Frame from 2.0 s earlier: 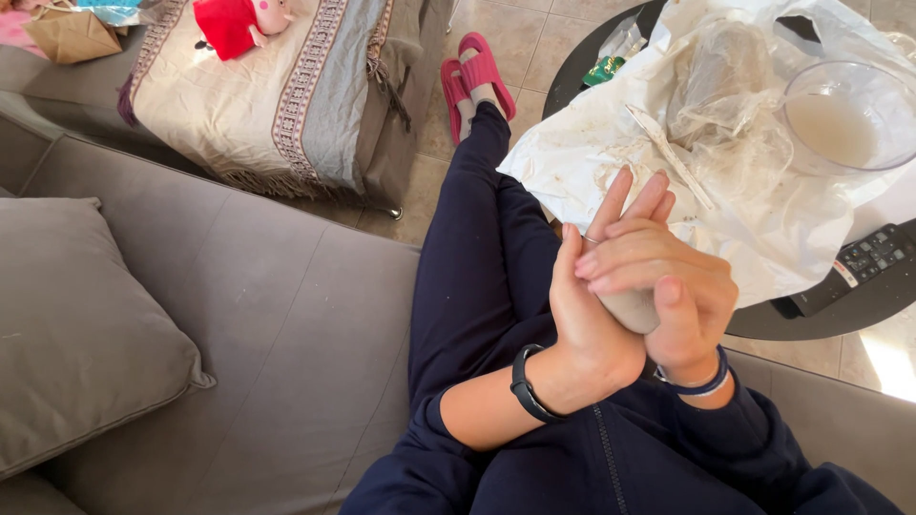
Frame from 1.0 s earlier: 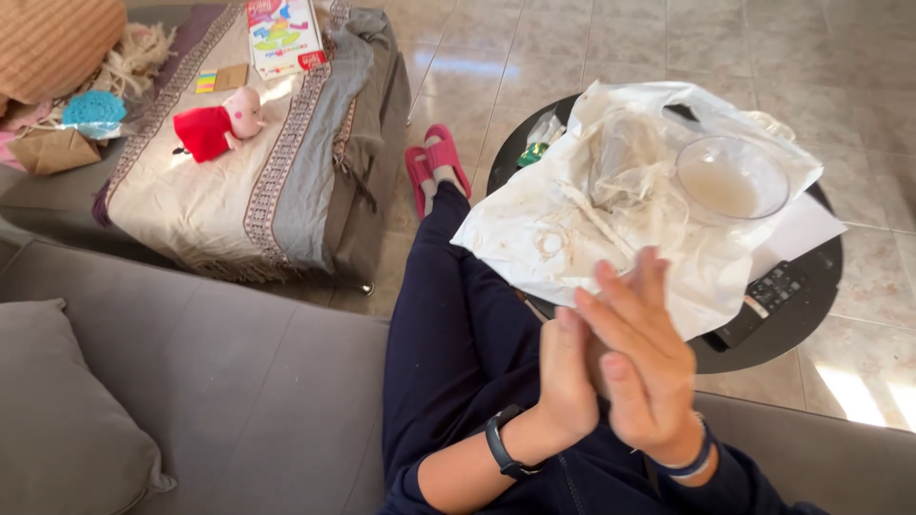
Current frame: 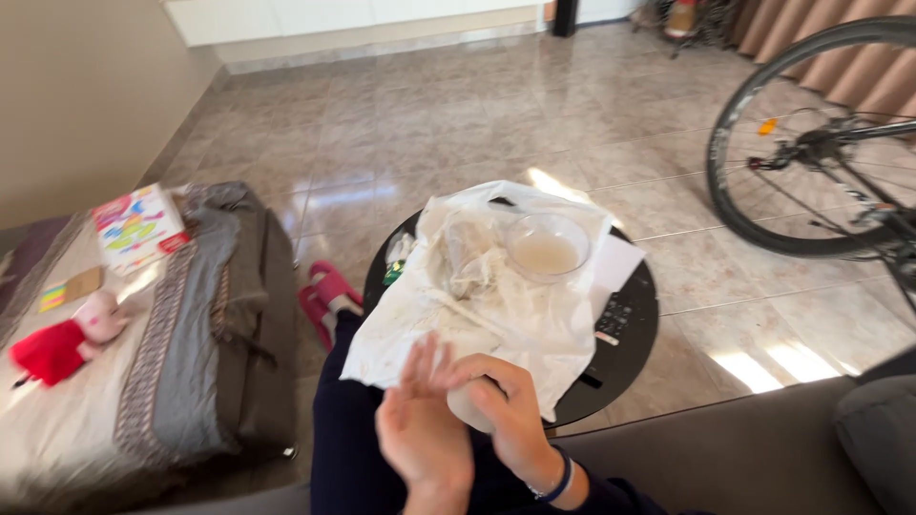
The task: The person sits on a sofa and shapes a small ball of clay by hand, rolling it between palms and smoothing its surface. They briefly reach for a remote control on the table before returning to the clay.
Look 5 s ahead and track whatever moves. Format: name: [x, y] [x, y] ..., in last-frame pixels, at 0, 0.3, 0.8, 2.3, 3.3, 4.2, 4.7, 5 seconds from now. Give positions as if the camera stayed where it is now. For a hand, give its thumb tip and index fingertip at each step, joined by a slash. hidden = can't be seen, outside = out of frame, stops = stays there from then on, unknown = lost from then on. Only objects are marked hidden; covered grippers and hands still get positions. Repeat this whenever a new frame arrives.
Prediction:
grey-beige ball of clay: [474, 405] [452, 430] [488, 415] [496, 392] [504, 420] [434, 467] [451, 452] [434, 458]
left hand: [388, 390]/[416, 343] [404, 395]/[426, 372] outside/[439, 446] [423, 395]/[459, 344] [448, 458]/[444, 421] [374, 432]/[412, 382] [378, 420]/[414, 411] [365, 428]/[397, 416]
right hand: [482, 378]/[459, 384] [502, 457]/[483, 366] [512, 371]/[468, 395] [543, 368]/[525, 297] [509, 375]/[505, 403] outside/[410, 431] outside/[446, 491] outside

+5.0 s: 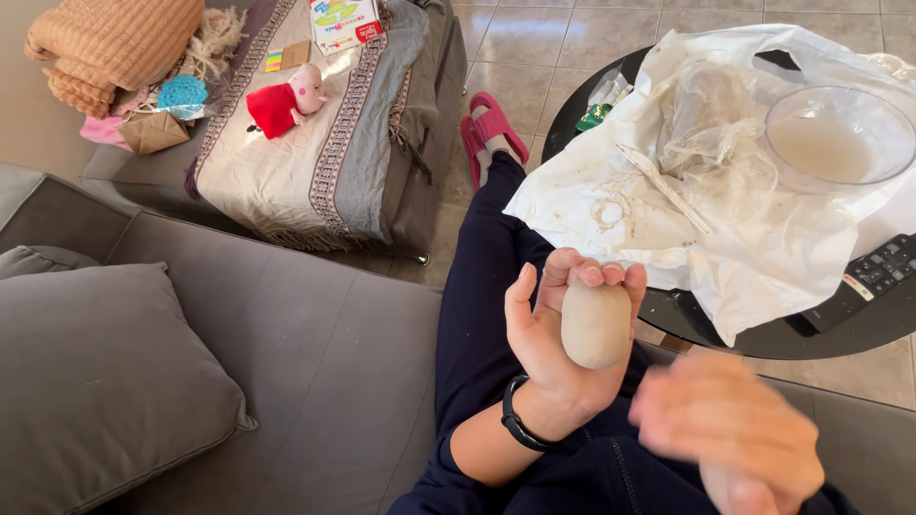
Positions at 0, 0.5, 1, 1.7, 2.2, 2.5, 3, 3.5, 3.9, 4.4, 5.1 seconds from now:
grey-beige ball of clay: [595, 322] [590, 335] [580, 319] [591, 302] [578, 300] [558, 295] [508, 281] [538, 292] [541, 292] [646, 338] [595, 305]
left hand: [530, 267]/[572, 268] [542, 278]/[577, 270] [533, 258]/[557, 263] [535, 247]/[607, 214] [544, 245]/[576, 255] [528, 242]/[551, 254] [483, 239]/[499, 244] [516, 249]/[532, 252] [515, 246]/[532, 253] [608, 270]/[675, 242] [553, 254]/[582, 264]
right hand: [744, 488]/[652, 434] [670, 422]/[613, 333] [660, 472]/[609, 417] [618, 344]/[593, 271] [594, 376]/[580, 300] [618, 397]/[601, 325] outside outside/[871, 267] [903, 262]/[873, 286] [690, 407]/[660, 309] [604, 416]/[599, 339]

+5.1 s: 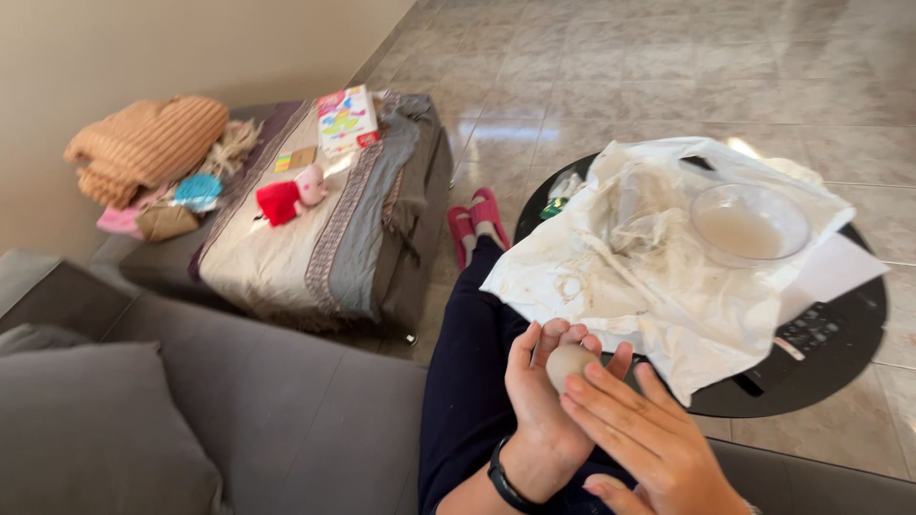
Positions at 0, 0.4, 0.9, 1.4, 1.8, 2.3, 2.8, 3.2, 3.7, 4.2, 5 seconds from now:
grey-beige ball of clay: [574, 372] [559, 369] [592, 390] [587, 394] [568, 386] [598, 412] [582, 393] [648, 431] [632, 407] [631, 403] [626, 417]
left hand: [535, 325]/[559, 333] [518, 317]/[541, 291] [532, 316]/[586, 274] [534, 331]/[579, 328] [501, 339]/[556, 338] [542, 348]/[595, 351] [541, 339]/[587, 336] [581, 348]/[627, 302] [590, 350]/[636, 355] [605, 352]/[624, 362] [600, 365]/[619, 372]
right hand: [585, 477]/[576, 399] [633, 509]/[614, 434] [577, 445]/[590, 350] [597, 478]/[588, 379] outside/[622, 450] [651, 485]/[593, 406] [724, 505]/[642, 450] [677, 419]/[641, 393] [737, 401]/[721, 365] [884, 377]/[850, 334] [854, 370]/[822, 339]

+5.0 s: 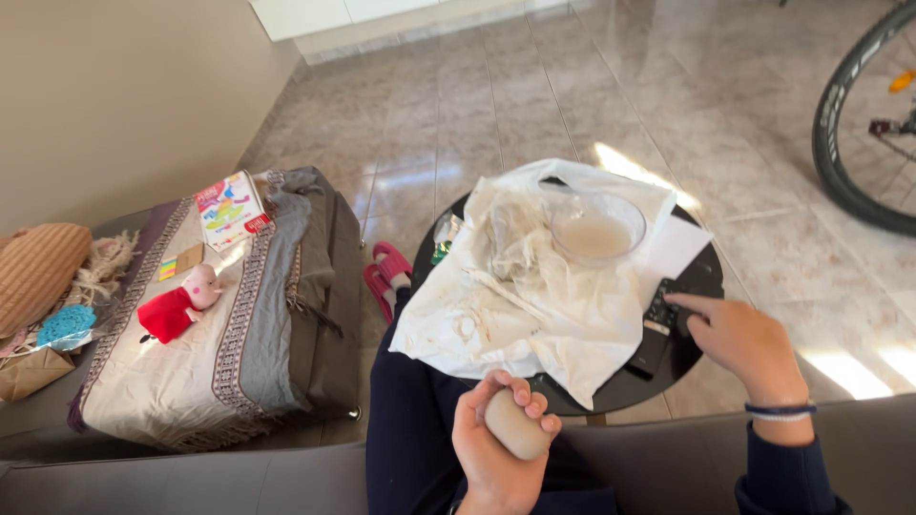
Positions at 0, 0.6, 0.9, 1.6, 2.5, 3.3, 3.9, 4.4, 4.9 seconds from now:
grey-beige ball of clay: [517, 423] [511, 422] [509, 422] [506, 422] [493, 423] [502, 430] [499, 419] [522, 451] [505, 456]
black remote control: [655, 326] [655, 326] [655, 326] [662, 317] [702, 281] [693, 272] [674, 263] [546, 394] [546, 394]
left hand: [486, 382]/[502, 383] [482, 382]/[497, 382] [482, 381]/[498, 384] [476, 383]/[492, 383] [462, 381]/[479, 387] [471, 387]/[488, 393] [466, 378]/[492, 379] [482, 394]/[532, 376] [462, 394]/[500, 425]
right hand: [697, 321]/[672, 301] [691, 319]/[667, 301] [691, 318]/[669, 302] [693, 299]/[683, 293] [694, 293]/[710, 271] [681, 281]/[705, 248] [662, 279]/[702, 237] [558, 506]/[529, 417] outside/[501, 497]

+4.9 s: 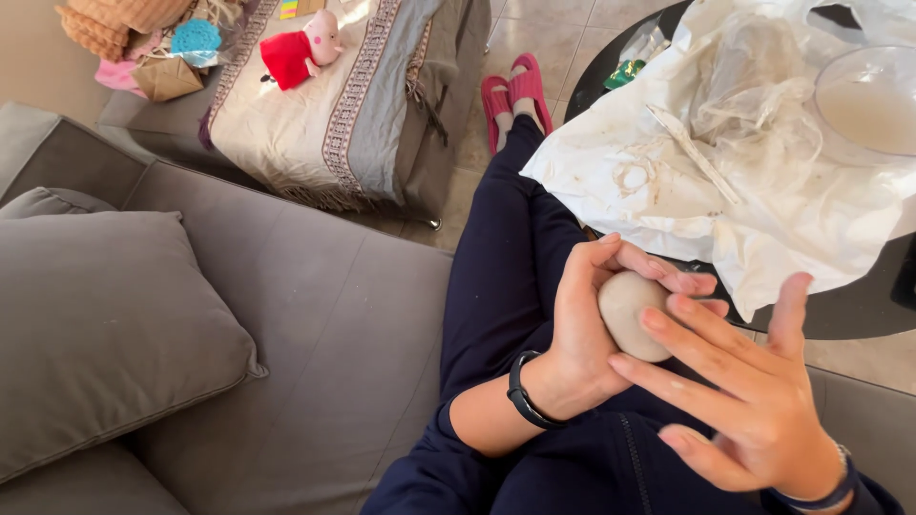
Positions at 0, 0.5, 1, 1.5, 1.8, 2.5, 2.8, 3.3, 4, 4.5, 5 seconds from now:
grey-beige ball of clay: [638, 315] [711, 328] [681, 335] [689, 363] [646, 343] [655, 346] [678, 349] [655, 341] [625, 329] [667, 350] [688, 383]
left hand: [606, 236]/[648, 282] [620, 257]/[679, 203] [603, 278]/[662, 206] [657, 329]/[698, 242] [583, 305]/[625, 207] [583, 301]/[637, 215] [616, 357]/[614, 232] [609, 340]/[580, 206] [529, 269]/[586, 184] [613, 283]/[608, 199] [638, 405]/[683, 360]
right hand: [663, 414]/[634, 352] [763, 321]/[700, 312] [764, 303]/[725, 241] [862, 384]/[806, 221] [751, 281]/[619, 225] [757, 337]/[717, 238] [771, 325]/[679, 188] [758, 303]/[656, 186] [882, 506]/[883, 360] [831, 352]/[750, 235] [915, 458]/[726, 255]

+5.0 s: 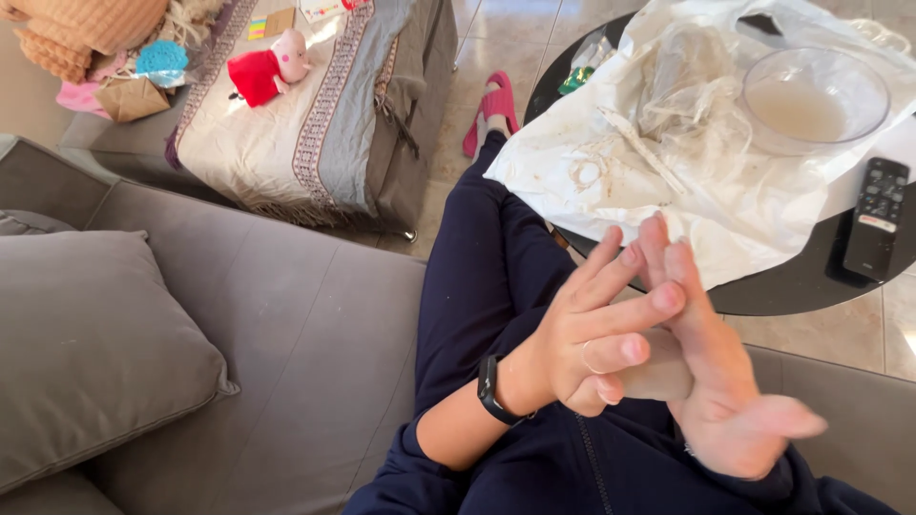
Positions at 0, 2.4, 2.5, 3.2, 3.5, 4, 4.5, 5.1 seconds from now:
grey-beige ball of clay: [651, 365] [670, 330] [671, 329] [704, 340] [661, 336] [623, 320] [653, 286] [646, 326]
left hand: [609, 390]/[643, 341] [459, 456]/[624, 453] [466, 311]/[645, 296] [572, 260]/[618, 209] [620, 267]/[695, 236] [594, 292]/[643, 222] [519, 311]/[547, 262] [592, 273]/[638, 215]
right hand: [840, 414]/[682, 250] [712, 306]/[640, 302] [716, 303]/[644, 304] [762, 323]/[703, 301] [650, 286]/[761, 231] [672, 313]/[655, 206] [711, 244]/[637, 247] [620, 288]/[651, 254]

